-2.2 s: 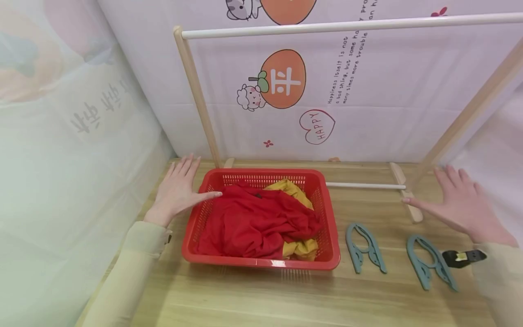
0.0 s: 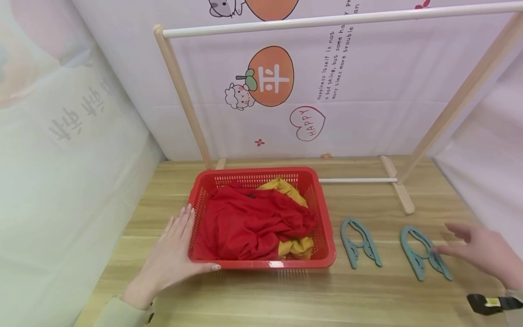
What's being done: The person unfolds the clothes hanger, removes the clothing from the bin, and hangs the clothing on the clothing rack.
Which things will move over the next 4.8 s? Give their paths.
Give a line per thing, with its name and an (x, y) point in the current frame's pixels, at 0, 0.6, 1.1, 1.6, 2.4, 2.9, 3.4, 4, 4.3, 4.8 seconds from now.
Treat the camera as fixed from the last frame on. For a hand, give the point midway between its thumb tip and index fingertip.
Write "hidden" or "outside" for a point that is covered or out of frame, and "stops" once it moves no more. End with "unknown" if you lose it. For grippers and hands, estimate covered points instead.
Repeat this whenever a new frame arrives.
teal folding clothes hanger: (422, 249) (423, 248) (422, 248) (423, 248) (403, 218) (372, 195) (351, 190) (328, 185) (312, 182) (294, 185)
right hand: (447, 236) (434, 249) (435, 252) (438, 254) (415, 218) (384, 195) (363, 191) (342, 186) (326, 182) (309, 186)

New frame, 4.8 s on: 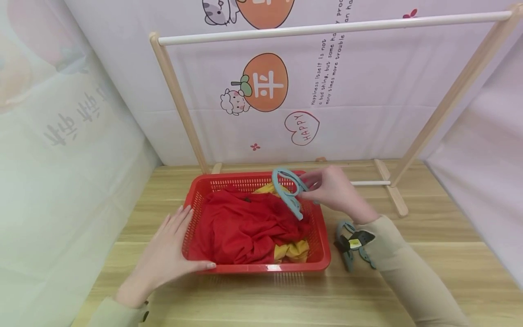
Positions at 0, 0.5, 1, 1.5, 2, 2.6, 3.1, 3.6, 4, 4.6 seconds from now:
teal folding clothes hanger: (289, 188) (282, 188) (277, 187) (273, 180) (270, 175) (268, 180) (265, 171) (261, 154) (257, 148) (260, 151)
left hand: (209, 233) (249, 206) (271, 194) (269, 188) (262, 177) (259, 173) (247, 168) (241, 160) (240, 158) (249, 160)
right hand: (304, 189) (297, 188) (289, 186) (285, 180) (285, 176) (297, 167) (310, 154) (313, 155) (306, 163) (304, 163)

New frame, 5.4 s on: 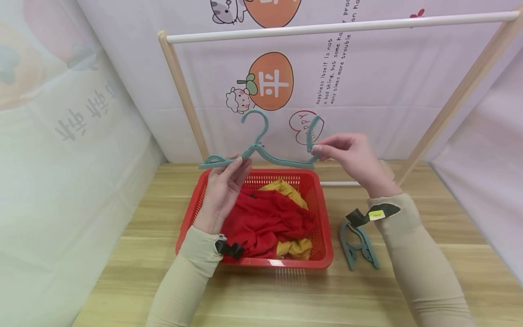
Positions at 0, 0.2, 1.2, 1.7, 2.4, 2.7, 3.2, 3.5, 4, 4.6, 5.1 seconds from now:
teal folding clothes hanger: (257, 146) (249, 144) (245, 141) (245, 135) (250, 139) (253, 139) (254, 141) (257, 140) (264, 143) (268, 141) (269, 145)
left hand: (245, 156) (240, 153) (235, 151) (236, 149) (240, 151) (243, 152) (243, 153) (238, 157) (230, 160) (233, 155) (219, 145)
right hand: (319, 148) (325, 145) (346, 148) (354, 142) (333, 147) (324, 154) (325, 158) (328, 159) (336, 161) stops

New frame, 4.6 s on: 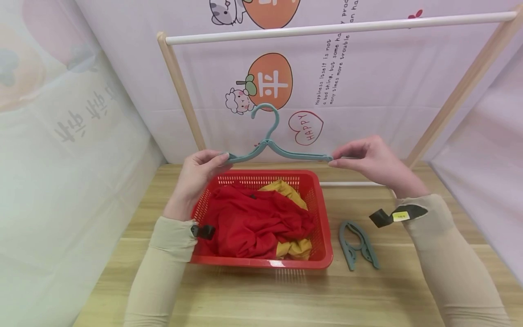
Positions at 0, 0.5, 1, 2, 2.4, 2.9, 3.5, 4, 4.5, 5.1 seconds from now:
teal folding clothes hanger: (267, 142) (268, 145) (272, 144) (282, 134) (288, 123) (293, 116) (295, 123) (299, 126) (300, 126) (324, 124)
left hand: (232, 155) (218, 145) (208, 134) (196, 132) (190, 140) (193, 143) (197, 146) (200, 148) (206, 149) (230, 148)
right hand: (336, 162) (337, 164) (341, 164) (349, 158) (352, 155) (354, 152) (344, 144) (314, 128) (305, 124) (330, 121)

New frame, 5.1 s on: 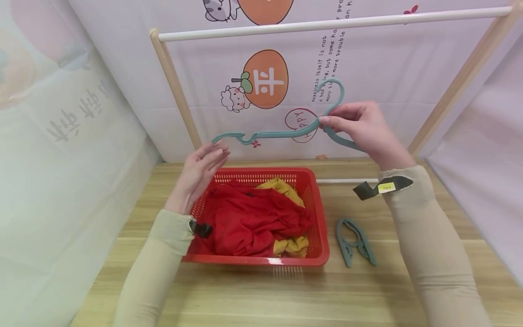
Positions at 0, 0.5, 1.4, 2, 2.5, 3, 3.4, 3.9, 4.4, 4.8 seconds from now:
teal folding clothes hanger: (320, 122) (321, 125) (319, 129) (317, 132) (317, 134) (319, 135) (320, 139) (325, 138) (333, 133) (338, 128)
red shirt: (249, 219) (249, 219) (249, 219) (248, 221) (248, 218) (248, 220) (248, 219) (247, 216) (243, 206) (244, 204)
left hand: (226, 147) (226, 162) (228, 178) (234, 194) (234, 184) (236, 193) (233, 200) (225, 177) (214, 148) (216, 142)
right hand: (326, 119) (326, 122) (324, 128) (323, 131) (322, 132) (324, 134) (325, 138) (330, 138) (338, 131) (344, 128)

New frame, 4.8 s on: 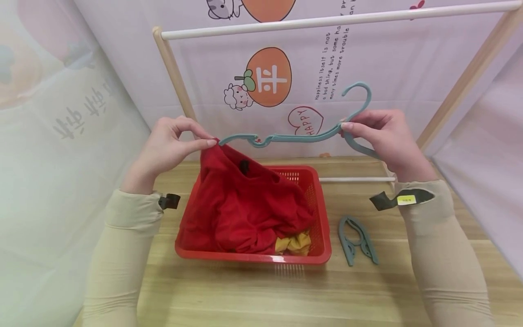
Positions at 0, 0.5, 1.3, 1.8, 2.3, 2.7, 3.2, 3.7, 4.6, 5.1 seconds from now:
teal folding clothes hanger: (342, 126) (330, 130) (319, 133) (313, 133) (297, 136) (280, 139) (282, 136) (280, 129) (263, 109) (251, 115)
red shirt: (244, 203) (246, 204) (247, 205) (249, 204) (250, 200) (252, 197) (252, 196) (252, 194) (250, 188) (255, 186)
left hand: (219, 141) (230, 143) (244, 151) (249, 147) (259, 142) (271, 140) (275, 144) (271, 142) (255, 124) (245, 131)
right hand: (347, 126) (338, 129) (326, 132) (320, 131) (304, 134) (287, 137) (290, 134) (297, 126) (304, 164) (337, 148)

